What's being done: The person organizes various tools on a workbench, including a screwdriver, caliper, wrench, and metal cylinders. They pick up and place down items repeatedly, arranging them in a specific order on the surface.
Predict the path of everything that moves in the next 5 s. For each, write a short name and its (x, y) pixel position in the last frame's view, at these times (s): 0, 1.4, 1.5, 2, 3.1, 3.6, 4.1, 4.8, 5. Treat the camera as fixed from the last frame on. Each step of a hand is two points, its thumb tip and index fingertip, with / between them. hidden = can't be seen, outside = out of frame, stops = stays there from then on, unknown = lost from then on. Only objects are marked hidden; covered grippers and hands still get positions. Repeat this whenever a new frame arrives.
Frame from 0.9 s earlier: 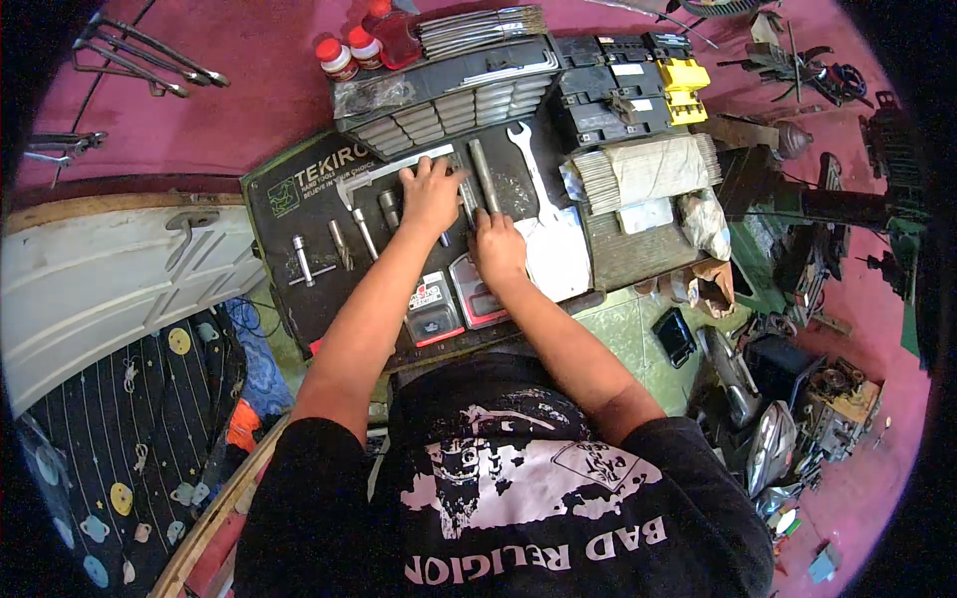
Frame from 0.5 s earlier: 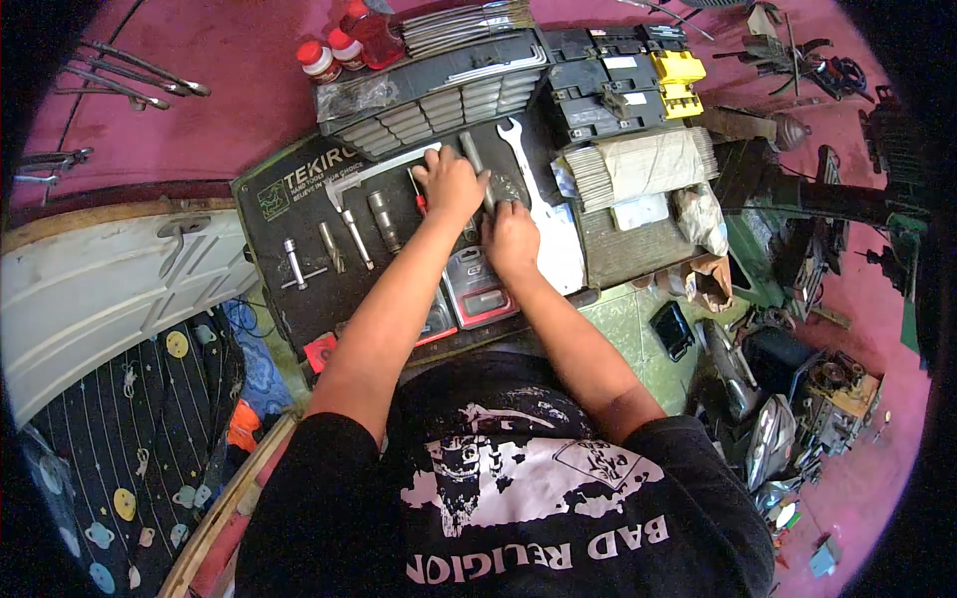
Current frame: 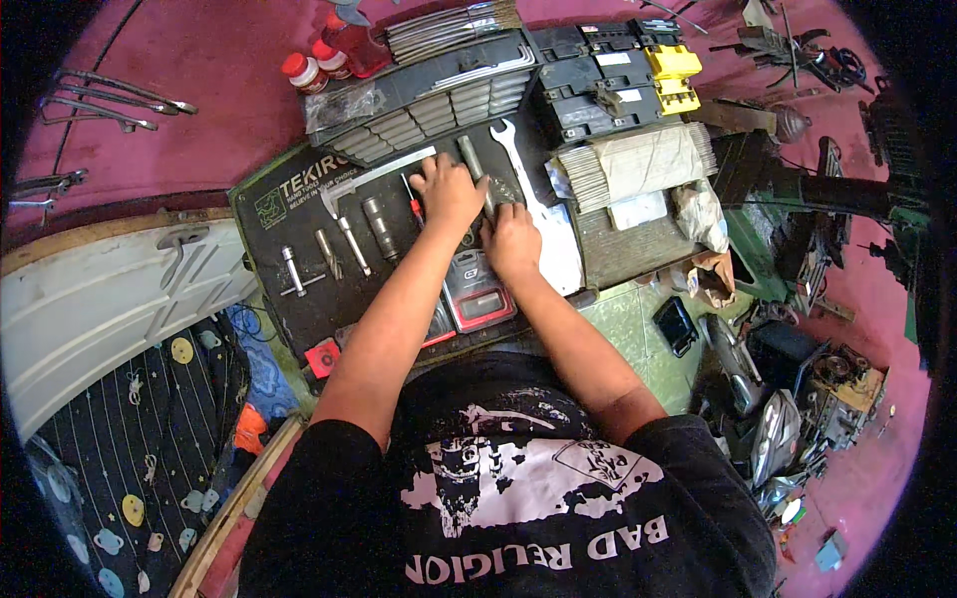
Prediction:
left hand: (484, 182)/(461, 179) (437, 198)/(436, 175) (437, 198)/(435, 175) (397, 191)/(400, 170) (379, 220)/(362, 206) (403, 226)/(378, 223) (404, 228)/(380, 222) (375, 288)/(356, 270) (376, 281)/(361, 260)
right hand: (487, 224)/(503, 208) (463, 238)/(469, 223) (462, 239)/(469, 223) (431, 244)/(446, 225) (399, 269)/(416, 256) (412, 256)/(415, 242) (408, 260)/(413, 237) (392, 279)/(394, 265) (390, 279)/(389, 264)

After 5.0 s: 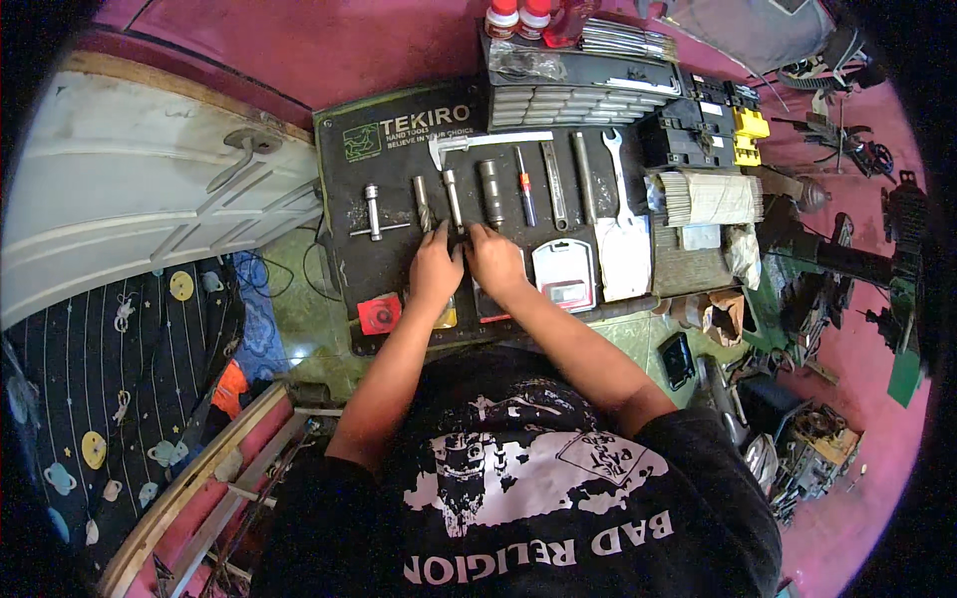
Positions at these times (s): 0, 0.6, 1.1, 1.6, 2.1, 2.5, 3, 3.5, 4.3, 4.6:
small rectangular blister pack with red stripe: (489, 300) (489, 300) (489, 300) (489, 300) (489, 300) (489, 300) (489, 300) (489, 300) (494, 275) (494, 276)
left hand: (457, 245)/(444, 221) (436, 233)/(439, 214) (419, 316)/(414, 300) (503, 315)/(498, 295) (547, 304)/(551, 274) (551, 298)/(555, 271) (555, 297)/(555, 268) (484, 303)/(471, 286) (490, 310)/(486, 279) (480, 308)/(479, 276)
right hand: (471, 247)/(473, 232) (470, 236)/(473, 222) (568, 316)/(570, 294) (606, 309)/(612, 285) (608, 291)/(603, 259) (602, 288)/(596, 254) (603, 288)/(598, 254) (578, 286)/(574, 271) (508, 294)/(505, 282) (509, 295)/(506, 280)

